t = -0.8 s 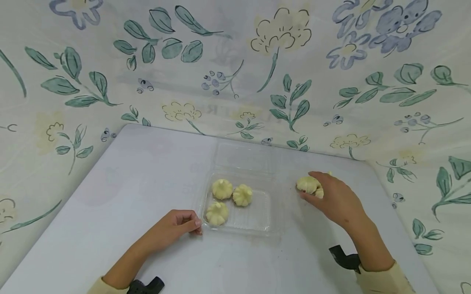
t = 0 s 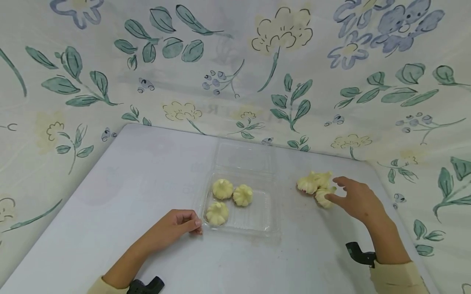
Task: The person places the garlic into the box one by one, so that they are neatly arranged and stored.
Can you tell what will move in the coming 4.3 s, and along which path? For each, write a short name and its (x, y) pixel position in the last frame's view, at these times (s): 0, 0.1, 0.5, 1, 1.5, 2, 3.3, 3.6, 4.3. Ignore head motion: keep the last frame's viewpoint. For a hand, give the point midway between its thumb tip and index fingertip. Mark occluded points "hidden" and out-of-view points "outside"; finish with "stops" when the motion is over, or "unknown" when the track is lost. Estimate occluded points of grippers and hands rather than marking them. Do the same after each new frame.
garlic bulb: (325, 197) (325, 197) (324, 196) (322, 195) (322, 196) (323, 197) (326, 194) (318, 196) (288, 202)
right hand: (325, 191) (325, 191) (322, 196) (320, 197) (320, 198) (321, 199) (320, 195) (313, 197) (283, 204)

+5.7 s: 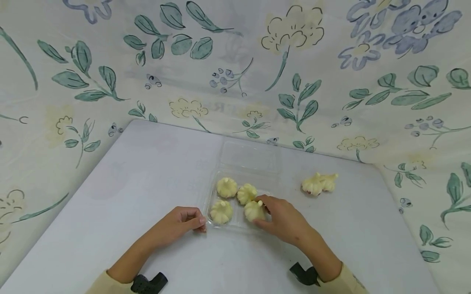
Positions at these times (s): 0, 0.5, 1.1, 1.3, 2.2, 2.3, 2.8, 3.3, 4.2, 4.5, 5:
garlic bulb: (254, 212) (248, 214) (243, 214) stops
right hand: (249, 212) (242, 213) (239, 214) (239, 215) (243, 215) (244, 214) (256, 211) (275, 204) (313, 181) (314, 178) (309, 178)

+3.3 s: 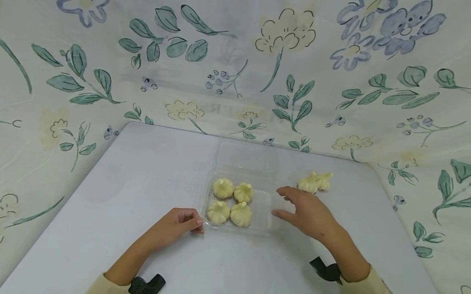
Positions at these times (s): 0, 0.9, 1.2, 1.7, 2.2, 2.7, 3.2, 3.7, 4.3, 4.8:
right hand: (271, 203) (309, 180) (309, 177) (304, 178) (300, 183) (300, 183) (301, 184) (302, 189) (303, 187) (302, 183)

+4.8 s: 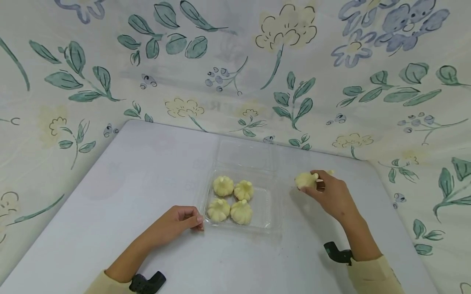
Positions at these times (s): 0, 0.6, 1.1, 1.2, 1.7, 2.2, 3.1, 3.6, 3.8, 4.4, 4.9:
garlic bulb: (305, 180) (290, 184) (271, 188) (268, 189) (261, 194) stops
garlic bulb: (330, 173) (330, 173) (330, 173) (330, 173) (330, 173) (330, 173) (330, 173) (330, 173) (330, 173) (330, 173) (317, 173)
right hand: (303, 181) (286, 185) (266, 190) (264, 190) (258, 196) (257, 196) (264, 191) (284, 184) (296, 179) (324, 169) (324, 173)

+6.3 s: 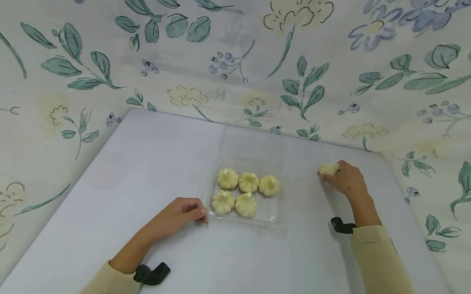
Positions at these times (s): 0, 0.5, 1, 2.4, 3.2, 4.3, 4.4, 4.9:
garlic bulb: (329, 171) (330, 174) (329, 174) (281, 197) (267, 205) (266, 209) (266, 209) (270, 210)
right hand: (326, 172) (327, 177) (325, 173) (276, 198) (263, 205) (261, 212) (261, 212) (265, 204)

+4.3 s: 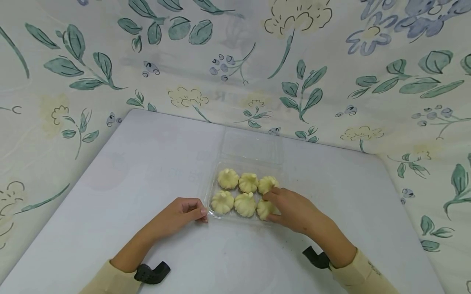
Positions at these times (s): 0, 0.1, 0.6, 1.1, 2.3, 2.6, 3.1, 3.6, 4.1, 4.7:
left hand: (201, 217) (201, 217) (201, 216) (201, 216) (201, 176) (210, 159) (215, 154) (216, 154) (216, 160) (216, 162)
right hand: (260, 212) (261, 212) (264, 204) (280, 188) (283, 171) (281, 165) (279, 164) (282, 165) (284, 168) (288, 174)

